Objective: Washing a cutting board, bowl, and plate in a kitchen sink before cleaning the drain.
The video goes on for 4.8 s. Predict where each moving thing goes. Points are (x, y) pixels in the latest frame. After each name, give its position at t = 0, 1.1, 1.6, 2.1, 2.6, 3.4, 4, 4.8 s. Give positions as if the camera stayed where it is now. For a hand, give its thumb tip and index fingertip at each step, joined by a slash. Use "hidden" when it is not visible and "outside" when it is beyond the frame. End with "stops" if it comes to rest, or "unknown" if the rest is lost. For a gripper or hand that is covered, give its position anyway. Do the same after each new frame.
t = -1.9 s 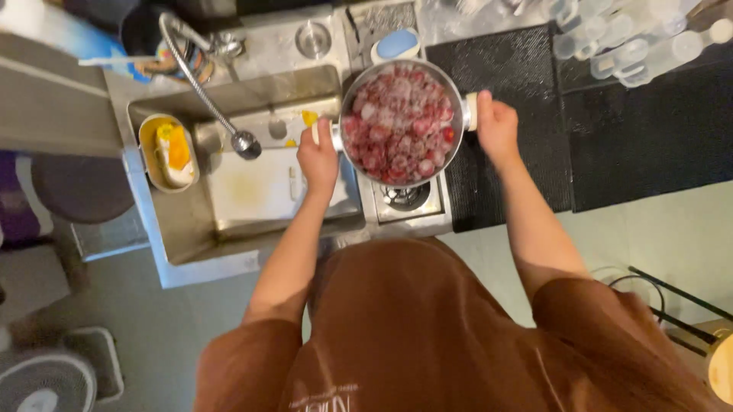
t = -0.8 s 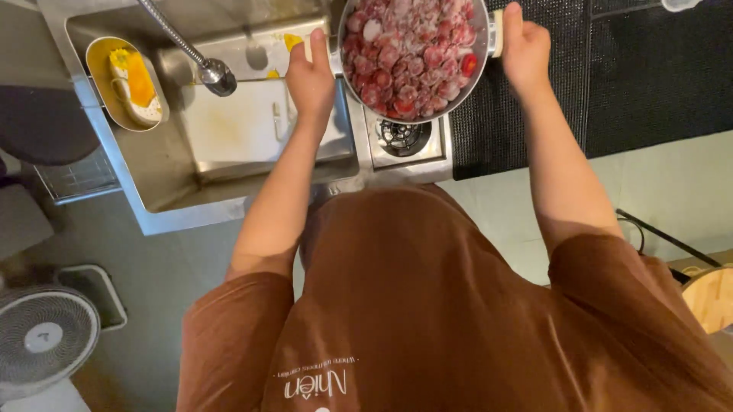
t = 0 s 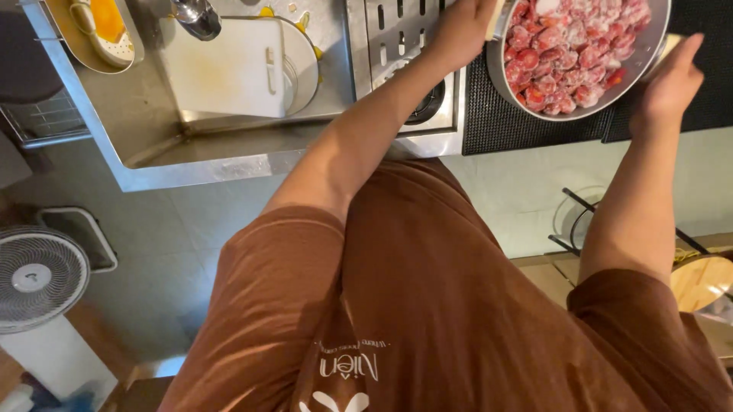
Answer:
pot of sugared strawberries: (578, 37) (553, 9) stops
slotted metal drain cover: (401, 40) (382, 15) (370, 9) outside outside outside outside outside
left hand: outside/(487, 1) (390, 131)/(377, 111) (374, 123)/(366, 110) (371, 108)/(386, 101) (382, 103)/(374, 96) (383, 109)/(377, 101) (357, 137)/(364, 118) (154, 165)/(155, 154)
right hand: (697, 43)/(653, 45) (507, 82)/(483, 91) (458, 142)/(448, 134) (363, 62)/(351, 71) (366, 33)/(367, 56) (367, 95)/(374, 72) (269, 131)/(281, 120) unknown

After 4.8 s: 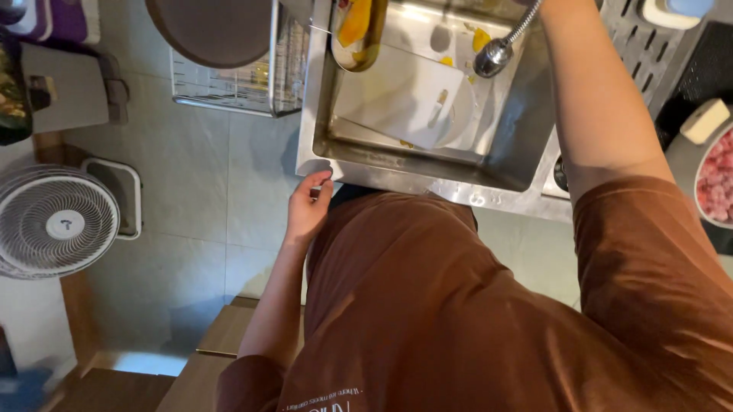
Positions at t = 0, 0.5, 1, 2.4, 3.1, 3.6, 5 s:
pot of sugared strawberries: (712, 174) (712, 174) (712, 174) outside outside stops
white plastic cutting board: (397, 96) (397, 96) (397, 96) (397, 96) (397, 96) (397, 96) (442, 90)
left hand: (330, 183)/(330, 173) (351, 159)/(350, 150) (425, 84)/(429, 79) outside (604, 106)/(602, 104) (431, 106)/(428, 97) (469, 119)/(464, 111)

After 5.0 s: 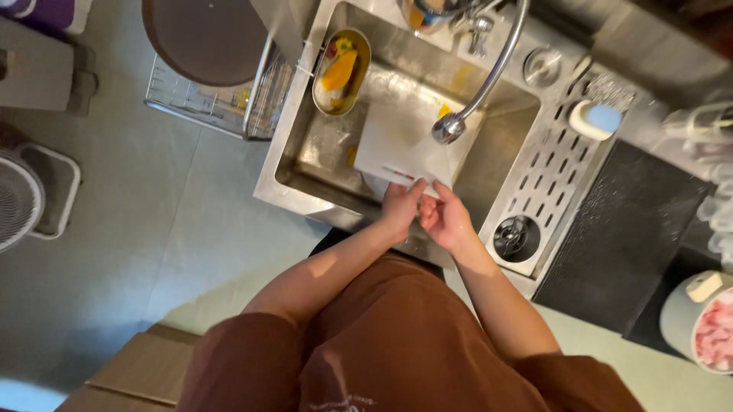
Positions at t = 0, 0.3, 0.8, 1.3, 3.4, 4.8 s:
white plastic cutting board: (407, 147) (408, 149) (407, 177) (411, 163) (425, 129) (407, 122)
left hand: (425, 178)/(421, 171) (405, 170)/(408, 167) (378, 227)/(370, 222) (370, 192)/(365, 182) (416, 131)/(417, 117) (404, 115)/(411, 107)
right hand: (438, 182)/(427, 193) (444, 180)/(436, 181) outside outside unknown

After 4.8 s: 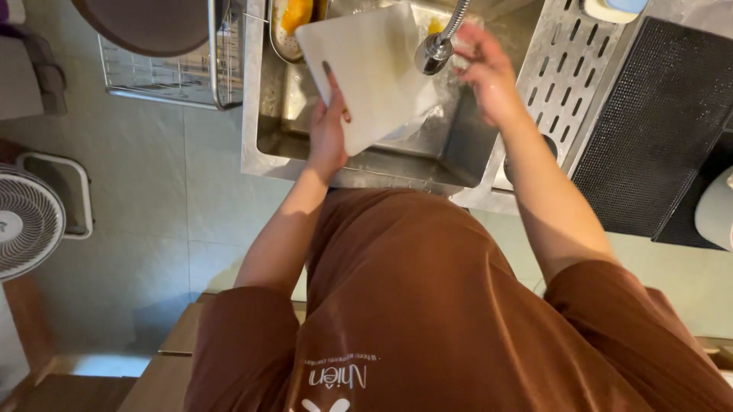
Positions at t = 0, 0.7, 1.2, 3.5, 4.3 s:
white plastic cutting board: (369, 76) (393, 83) (385, 94) hidden hidden
flexible faucet with spray head: (433, 54) (410, 51) (440, 55) (455, 33) (455, 33)
small white bowl: hidden hidden hidden (359, 104) (369, 117)
left hand: (338, 91)/(347, 78) (376, 81)/(381, 72) (365, 120)/(364, 106) (347, 114)/(330, 90) (356, 117)/(359, 94)
right hand: (457, 70)/(455, 34) (415, 51)/(415, 38) (446, 65)/(459, 44) (701, 60)/(700, 67) (413, 159)/(419, 142)

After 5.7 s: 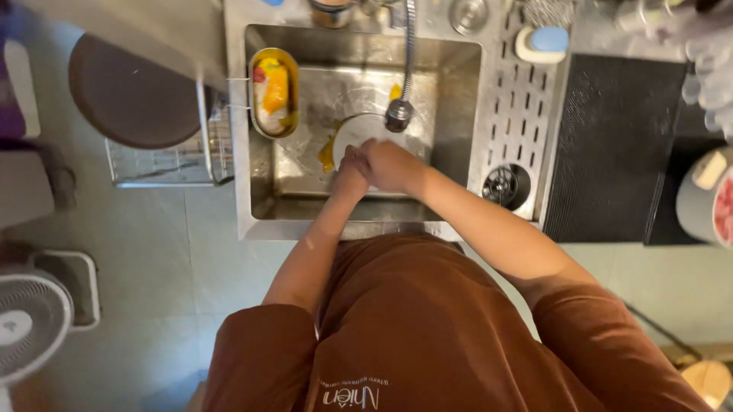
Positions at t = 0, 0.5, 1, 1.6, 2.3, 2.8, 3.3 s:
small white bowl: hidden (324, 142) (329, 123) (313, 132) (314, 115) (327, 121) (416, 142)
brown mesh dishcloth: hidden hidden outside (316, 124) (344, 135) (361, 134) hidden
left hand: (364, 167)/(361, 147) (326, 160)/(301, 131) (294, 126)/(304, 114) (294, 132)/(296, 114) (304, 131)/(290, 109) (322, 136)/(309, 126) (411, 150)/(408, 123)

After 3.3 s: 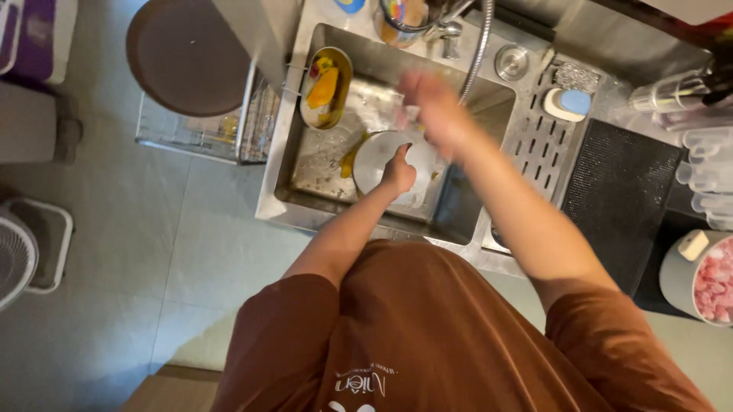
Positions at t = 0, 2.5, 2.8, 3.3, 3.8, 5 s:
small white bowl: (412, 158) (362, 141) (363, 137) (359, 151) (361, 140) (365, 136)
brown mesh dishcloth: hidden (405, 37) (386, 115) (387, 121) (394, 117) (365, 102)
left hand: (406, 165)/(408, 139) (327, 144)/(337, 136) (329, 134)/(338, 129) (338, 137)/(344, 138) (335, 129)/(344, 131) (345, 109)/(352, 113)
right hand: (406, 90)/(399, 88) (428, 37)/(425, 24) (397, 136)/(396, 127) (391, 132)/(396, 136) (392, 126)/(400, 134) (372, 105)/(375, 96)

